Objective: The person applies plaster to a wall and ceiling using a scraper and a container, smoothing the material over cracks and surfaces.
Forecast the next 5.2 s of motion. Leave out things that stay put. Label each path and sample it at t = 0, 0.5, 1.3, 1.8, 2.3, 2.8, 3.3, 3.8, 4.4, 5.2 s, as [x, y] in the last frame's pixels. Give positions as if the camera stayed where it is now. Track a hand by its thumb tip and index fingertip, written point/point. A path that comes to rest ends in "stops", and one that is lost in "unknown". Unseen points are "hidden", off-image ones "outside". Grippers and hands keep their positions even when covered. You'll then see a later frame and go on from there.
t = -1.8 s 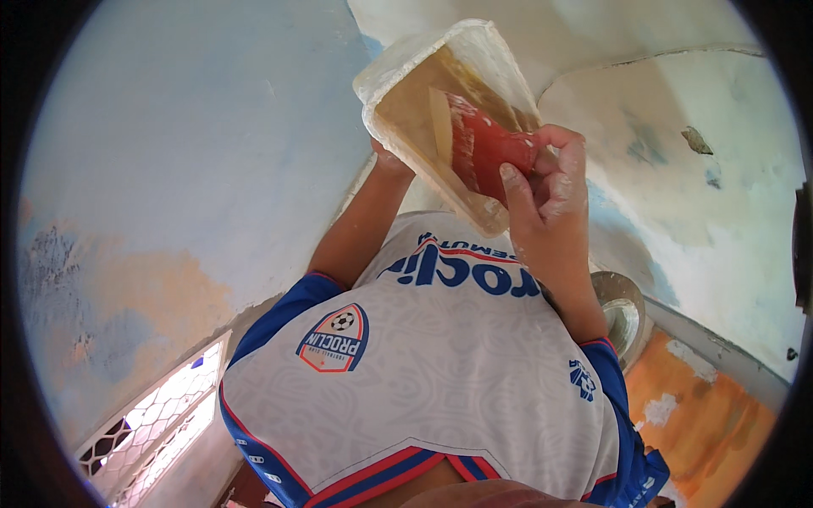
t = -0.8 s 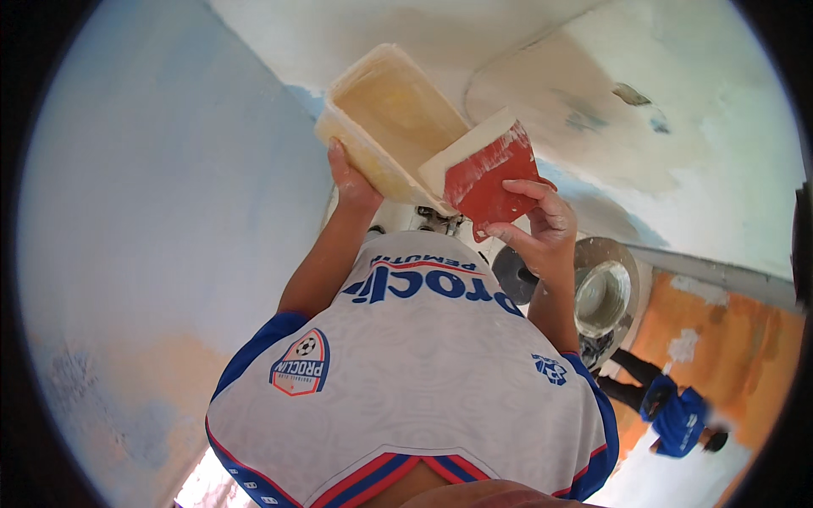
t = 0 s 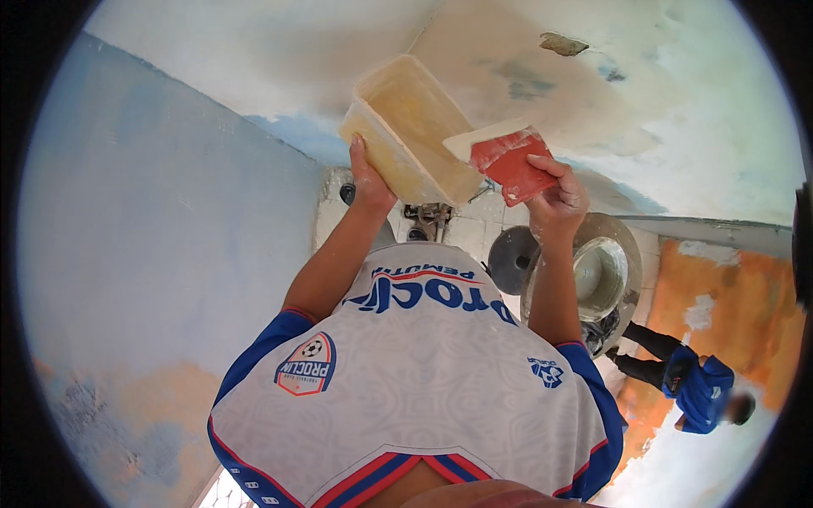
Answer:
translucent rectangular plaster tub: [409, 131] [389, 138] [366, 154] [362, 158] [357, 162] [358, 166] [365, 168] [365, 169] [348, 174] [342, 175]
red plastic scraper: [508, 160] [515, 93] [512, 90] [517, 76] [540, 85] [554, 97] [523, 76] [559, 84] [578, 99] [588, 99]
left hand: [353, 135]/[383, 114] [328, 144]/[356, 122] [311, 168]/[333, 143] unknown
right hand: [514, 185]/[531, 155] [531, 100]/[525, 99] [524, 93]/[525, 92] [530, 82]/[529, 79] [555, 89]/[551, 93] [569, 108]/[563, 105] [542, 84]/[535, 84] [580, 96]/[568, 93] [585, 106]/[580, 105] [598, 113]/[584, 107]

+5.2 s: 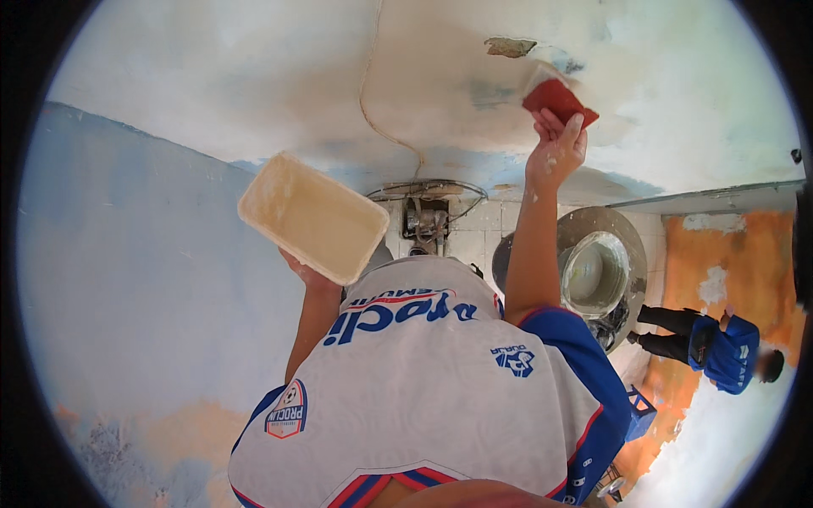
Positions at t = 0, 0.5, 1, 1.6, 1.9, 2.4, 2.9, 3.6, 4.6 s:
translucent rectangular plaster tub: [322, 217] [318, 219] [314, 217] [316, 218] [315, 214] [319, 210] [323, 208] [320, 201] [310, 222]
red plastic scraper: [555, 99] [528, 120] [488, 105] [519, 111] [510, 100] [488, 111] [485, 98] [493, 106] [520, 117]
right hand: [566, 112]/[553, 108] [548, 123]/[537, 119] [513, 107]/[507, 106] [527, 115]/[526, 114] [523, 109]/[520, 109] [503, 113]/[499, 112] [508, 105]/[501, 108] [518, 110]/[513, 109] [529, 120]/[524, 118]

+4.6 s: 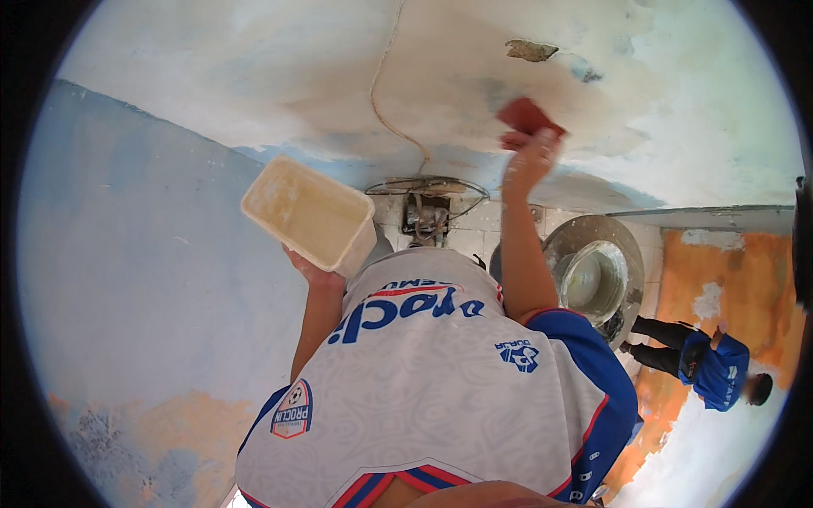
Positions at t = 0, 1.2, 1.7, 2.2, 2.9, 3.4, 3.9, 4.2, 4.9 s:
translucent rectangular plaster tub: [309, 216] [317, 210] [313, 217] [306, 238] [322, 230] [318, 216] [340, 191] [308, 184] [260, 235]
red plastic scraper: [528, 119] [557, 123] [532, 127] [494, 122] [526, 120] [524, 109] [450, 141] [320, 177] [249, 226]
left hand: [285, 232]/[306, 203] [289, 223]/[311, 193] [286, 232]/[306, 201] [288, 253]/[306, 228] [298, 242]/[319, 221] [292, 230]/[312, 206] [285, 209]/[309, 175] [262, 210]/[280, 175] [224, 256]/[236, 224]
right hand: [538, 124]/[533, 121] [566, 130]/[552, 127] [546, 133]/[536, 130] [522, 128]/[512, 122] [544, 124]/[534, 121] [545, 122]/[538, 120] [481, 166]/[485, 140] [353, 189]/[344, 116] [262, 235]/[252, 205]

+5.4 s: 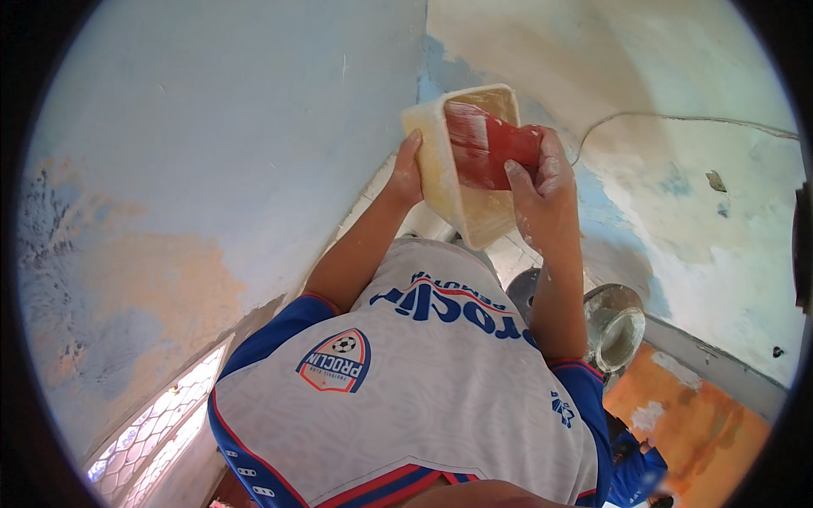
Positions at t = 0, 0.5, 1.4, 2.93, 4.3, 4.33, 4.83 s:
translucent rectangular plaster tub: [462, 163] [464, 169] [466, 169] [554, 180] hidden hidden [537, 168]
red plastic scraper: [489, 147] [500, 174] [537, 193] [663, 184] [659, 200] [655, 190] [666, 194]
left hand: [409, 130]/[446, 125] [422, 135]/[449, 135] [427, 138]/[461, 138] [530, 156]/[541, 153] unknown
right hand: [516, 167]/[519, 136] [519, 189]/[520, 159] [557, 210]/[566, 182] [666, 194]/[661, 193] [667, 208]/[661, 205] [663, 200]/[657, 198] [671, 206]/[666, 202]

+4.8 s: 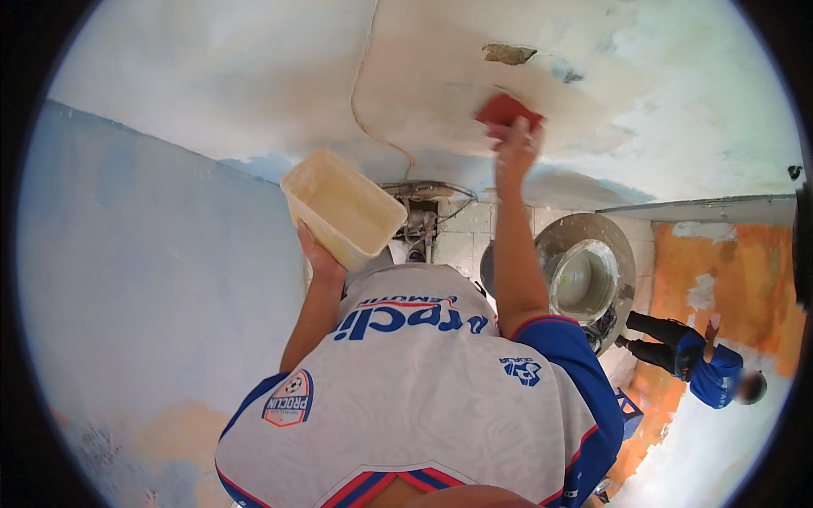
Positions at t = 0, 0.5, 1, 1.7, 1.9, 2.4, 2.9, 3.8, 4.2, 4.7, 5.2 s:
red plastic scraper: [507, 110] [546, 136] [498, 119] [495, 136] [489, 116] [533, 140] [511, 154] [487, 157] [510, 154] [534, 160] [541, 144]
right hand: [521, 119]/[516, 118] [558, 143]/[553, 137] [516, 125]/[514, 120] [509, 138]/[506, 132] [503, 123]/[500, 119] [544, 150]/[538, 144] [519, 158]/[515, 151] [502, 164]/[497, 161] [522, 162]/[515, 156] [546, 169]/[542, 167] [555, 149]/[549, 146]

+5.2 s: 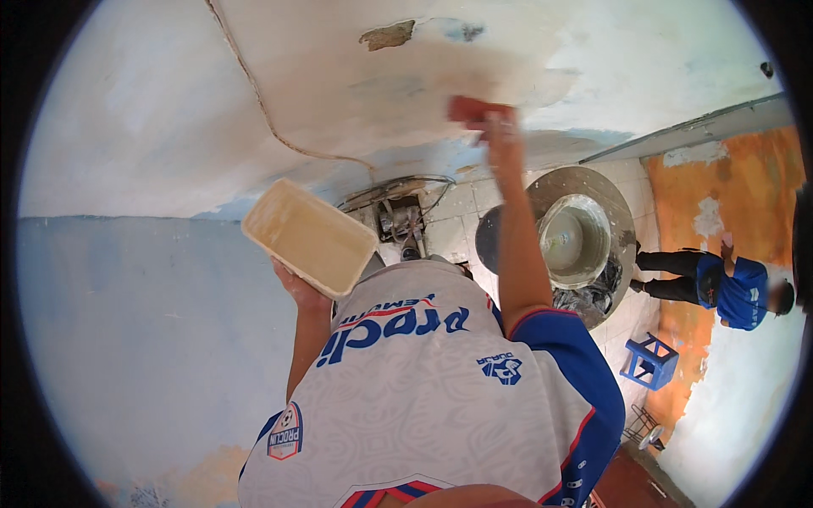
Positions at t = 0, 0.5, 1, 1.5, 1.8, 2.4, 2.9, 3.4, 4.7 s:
translucent rectangular plaster tub: [310, 239] [309, 247] [300, 258] [308, 247] [299, 259] [311, 256] stops
red plastic scraper: [478, 112] [413, 125] [381, 110] [396, 94] [424, 125] [430, 105] [418, 95] [436, 90] [376, 123]
left hand: [275, 254]/[289, 226] [272, 266]/[286, 237] [265, 279]/[276, 250] [267, 266]/[282, 239] [268, 272]/[283, 247] [276, 272]/[290, 247] [278, 267]/[293, 241] [269, 275]/[283, 245] [270, 270]/[288, 243]
right hand: [493, 112]/[488, 111] [429, 124]/[428, 124] [402, 107]/[403, 101] [412, 93]/[410, 92] [434, 126]/[436, 119] [445, 107]/[442, 104] [436, 96]/[433, 94] [451, 95]/[451, 91] [391, 122]/[390, 118]

